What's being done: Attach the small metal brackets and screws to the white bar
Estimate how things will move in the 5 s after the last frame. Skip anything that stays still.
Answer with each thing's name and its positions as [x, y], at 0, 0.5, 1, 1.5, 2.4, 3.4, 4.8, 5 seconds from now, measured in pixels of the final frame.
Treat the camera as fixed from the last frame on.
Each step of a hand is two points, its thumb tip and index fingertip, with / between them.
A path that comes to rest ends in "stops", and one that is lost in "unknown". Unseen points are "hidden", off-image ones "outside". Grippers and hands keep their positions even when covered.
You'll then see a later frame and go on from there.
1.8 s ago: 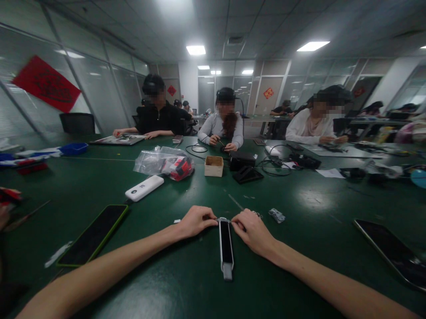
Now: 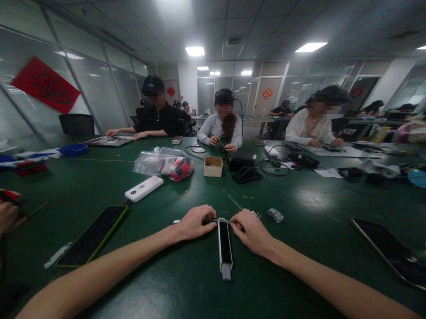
small metal bracket: hidden hidden hidden hidden [255, 210] [224, 229] hidden hidden
left hand: [215, 225]/[215, 220] [215, 224]/[215, 223] [215, 224]/[215, 222] [215, 223]/[214, 222] [216, 223]/[214, 222] [226, 235]/[222, 233] [211, 221]/[212, 224] [211, 220]/[213, 224]
right hand: [233, 224]/[232, 227] [233, 224]/[232, 227] [235, 219]/[235, 217] [258, 208]/[257, 209] [258, 209]/[259, 214] [225, 229]/[224, 233] [236, 220]/[233, 223] [235, 220]/[232, 222]

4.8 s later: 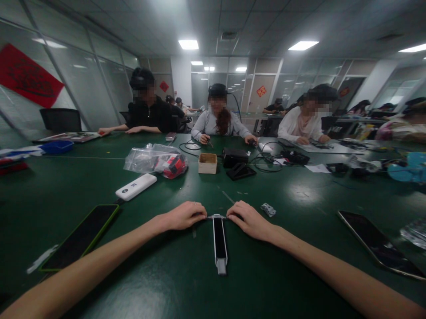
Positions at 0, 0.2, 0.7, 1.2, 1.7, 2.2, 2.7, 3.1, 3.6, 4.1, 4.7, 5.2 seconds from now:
right hand: [230, 216]/[227, 219] [230, 216]/[226, 218] [230, 216]/[226, 218] [230, 216]/[225, 217] [231, 219]/[227, 220] [230, 217]/[225, 219] [229, 218]/[224, 220] [229, 218]/[224, 221] [230, 216]/[226, 218] [230, 220]/[229, 220] [226, 220]/[224, 219] [252, 204]/[250, 204]

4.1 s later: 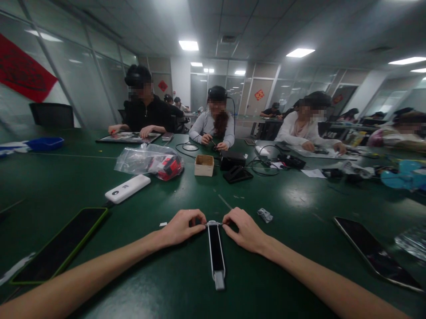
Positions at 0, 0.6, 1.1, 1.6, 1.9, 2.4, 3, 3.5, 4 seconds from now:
small metal bracket: hidden hidden hidden hidden [248, 214] [247, 214] [221, 224] [216, 231] [217, 231]
left hand: [204, 228]/[206, 226] [205, 228]/[206, 225] [205, 228]/[206, 224] [205, 228]/[205, 225] [205, 229]/[204, 226] [205, 229]/[204, 225] [207, 232]/[208, 218] [212, 237]/[214, 229] [212, 235]/[217, 231]
right hand: [226, 227]/[224, 227] [222, 227]/[220, 226] [249, 211]/[247, 211] [253, 218]/[250, 217] [252, 215]/[252, 219] [250, 213]/[251, 216] [223, 225]/[222, 228] [217, 231]/[214, 234] [217, 233]/[213, 237]

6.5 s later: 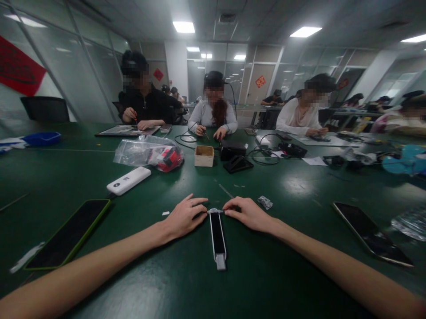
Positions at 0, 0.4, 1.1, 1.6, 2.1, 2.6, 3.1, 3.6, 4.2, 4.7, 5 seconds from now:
white bar with black top: [217, 237] [217, 236] [217, 236] [217, 236] [217, 236] [216, 236] [214, 237] [203, 238] [195, 237] stops
right hand: [225, 212]/[222, 211] [226, 213]/[223, 210] [227, 213]/[222, 210] [225, 212]/[220, 210] [224, 211]/[220, 211] [224, 211]/[218, 212] [224, 213]/[218, 212] [224, 220]/[221, 219] [221, 229]/[221, 229] [220, 227]/[223, 225] [220, 228]/[225, 227]

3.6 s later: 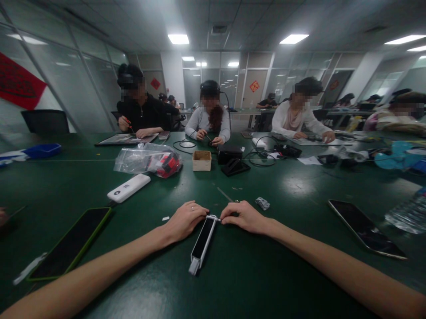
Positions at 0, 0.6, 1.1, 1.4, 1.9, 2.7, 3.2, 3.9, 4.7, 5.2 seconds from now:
white bar with black top: [203, 241] [195, 240] [195, 241] [195, 240] [199, 243] [205, 245] [209, 247] [216, 245] [216, 245] [220, 248]
left hand: [204, 217]/[210, 217] [206, 218]/[210, 219] [206, 218]/[210, 218] [205, 218]/[209, 219] [205, 218]/[208, 219] [205, 219]/[209, 219] [204, 220]/[208, 220] [205, 221]/[207, 221] [205, 221]/[207, 222] [206, 227]/[208, 226]
right hand: [222, 223]/[220, 222] [220, 231]/[220, 232] [219, 230]/[222, 228] [219, 231]/[224, 230] [220, 228]/[224, 228] [220, 227]/[220, 223] [222, 227]/[220, 223] [222, 224]/[219, 219] [248, 205]/[244, 206] [248, 207]/[246, 208]

